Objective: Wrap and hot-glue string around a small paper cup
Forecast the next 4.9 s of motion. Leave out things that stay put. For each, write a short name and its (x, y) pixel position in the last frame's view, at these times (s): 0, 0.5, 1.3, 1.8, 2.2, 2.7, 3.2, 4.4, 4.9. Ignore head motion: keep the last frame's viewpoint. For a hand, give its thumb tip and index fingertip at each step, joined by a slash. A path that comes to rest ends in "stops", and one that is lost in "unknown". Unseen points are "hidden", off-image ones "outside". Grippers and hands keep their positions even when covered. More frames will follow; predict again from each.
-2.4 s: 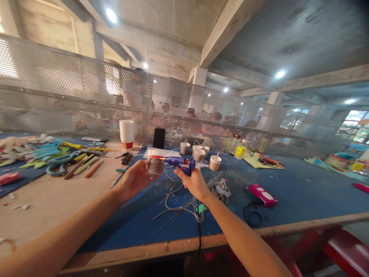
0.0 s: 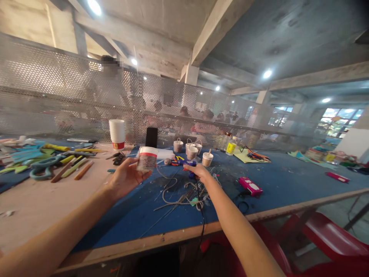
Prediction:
small paper cup with red band: (148, 158) (148, 159) (158, 175) (157, 169) (155, 169) stops
blue hot glue gun: (189, 165) (188, 173) stops
grey string: (161, 172) (160, 173) (167, 167) (171, 162) (167, 164) (163, 167) (164, 167) (162, 170) (161, 170)
left hand: (141, 161)/(149, 157) (142, 162)/(149, 158) (152, 170)/(163, 172) (151, 169)/(159, 168) (150, 167)/(160, 167) (151, 168)/(159, 165) (153, 167)/(159, 162) (153, 169)/(157, 163) (153, 169)/(159, 165)
right hand: (183, 166)/(189, 169) (185, 169)/(193, 173) (163, 162)/(160, 162) (176, 150)/(177, 151) (168, 160)/(168, 162) (163, 166)/(164, 169) (165, 165)/(165, 167) (162, 168)/(163, 171) (161, 170)/(162, 172)

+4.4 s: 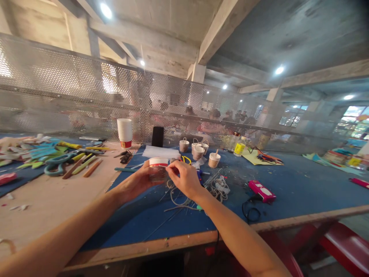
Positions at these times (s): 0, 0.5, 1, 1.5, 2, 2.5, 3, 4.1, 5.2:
right hand: (168, 168)/(168, 171) (167, 170)/(167, 173) (166, 171)/(167, 174) (165, 172)/(166, 174) (165, 171)/(166, 171) (167, 169)/(169, 171) (169, 167)/(171, 171) (170, 167)/(173, 172) (162, 174)/(168, 167)

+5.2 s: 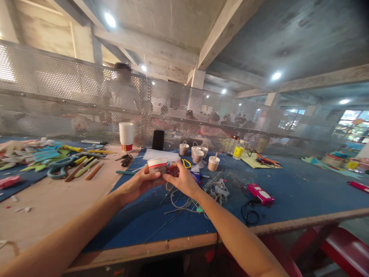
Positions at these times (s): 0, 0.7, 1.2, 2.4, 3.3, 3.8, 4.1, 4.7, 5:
blue hot glue gun: (197, 177) (197, 177) (197, 177) (196, 157) (178, 171) stops
grey string: (167, 172) (168, 170) (167, 180) (167, 182) (162, 176) stops
left hand: (161, 173)/(166, 165) (160, 174)/(163, 163) (159, 174)/(162, 162) (157, 175)/(161, 157) (154, 173)/(162, 162) stops
right hand: (163, 177)/(168, 170) (170, 169)/(172, 166) (173, 176)/(173, 174) (196, 160)/(198, 165) (175, 179)/(178, 175) (174, 181)/(178, 177) stops

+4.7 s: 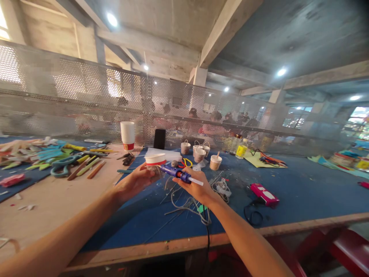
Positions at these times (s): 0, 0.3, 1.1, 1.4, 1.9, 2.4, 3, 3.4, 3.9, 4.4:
blue hot glue gun: (178, 174) (178, 173) (178, 171) (179, 170) (179, 169) (180, 170) (192, 155) (196, 165) (197, 173) (197, 176)
right hand: (175, 180)/(180, 177) (175, 179)/(181, 177) (176, 178)/(182, 176) (177, 177)/(183, 176) (178, 176)/(184, 176) (178, 176)/(184, 176) (192, 159)/(192, 166) (192, 167)/(196, 174) (196, 170)/(202, 169) (162, 178)/(167, 175)

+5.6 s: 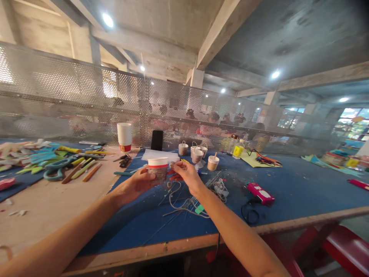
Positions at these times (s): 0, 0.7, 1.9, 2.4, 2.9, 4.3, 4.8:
small paper cup with red band: (158, 168) (159, 169) (159, 168) (160, 168) (155, 166) stops
blue hot glue gun: (195, 177) (195, 177) (195, 177) (195, 177) (195, 177) (194, 155) (186, 159)
grey string: (170, 169) (170, 169) (165, 173) (163, 175) (161, 173) (154, 169) (155, 170)
left hand: (156, 176)/(166, 166) (155, 178)/(167, 167) (156, 174)/(165, 166) (162, 174)/(167, 168) (157, 168)/(162, 164) (153, 168)/(156, 165) (156, 170)/(159, 164)
right hand: (172, 165)/(175, 168) (170, 166)/(174, 168) (164, 173)/(168, 170) (162, 176)/(170, 169) (165, 177)/(164, 177) (197, 161)/(196, 162) (185, 167)/(181, 168)

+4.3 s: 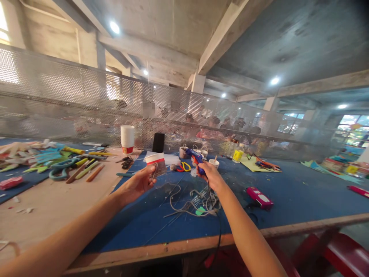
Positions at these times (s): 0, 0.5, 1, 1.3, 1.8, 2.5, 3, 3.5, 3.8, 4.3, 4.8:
blue hot glue gun: (195, 158) (187, 162) (186, 165) (181, 170) (181, 171) (180, 172) (180, 172) (181, 172) (181, 171) stops
right hand: (198, 164)/(197, 165) (187, 169)/(183, 170) (182, 174)/(181, 177) (178, 178)/(179, 179) (178, 179)/(178, 173) (179, 178)/(179, 174) (179, 178)/(180, 175) (179, 177)/(181, 175) (180, 177)/(182, 175) (180, 177)/(182, 172) (181, 176)/(182, 171)

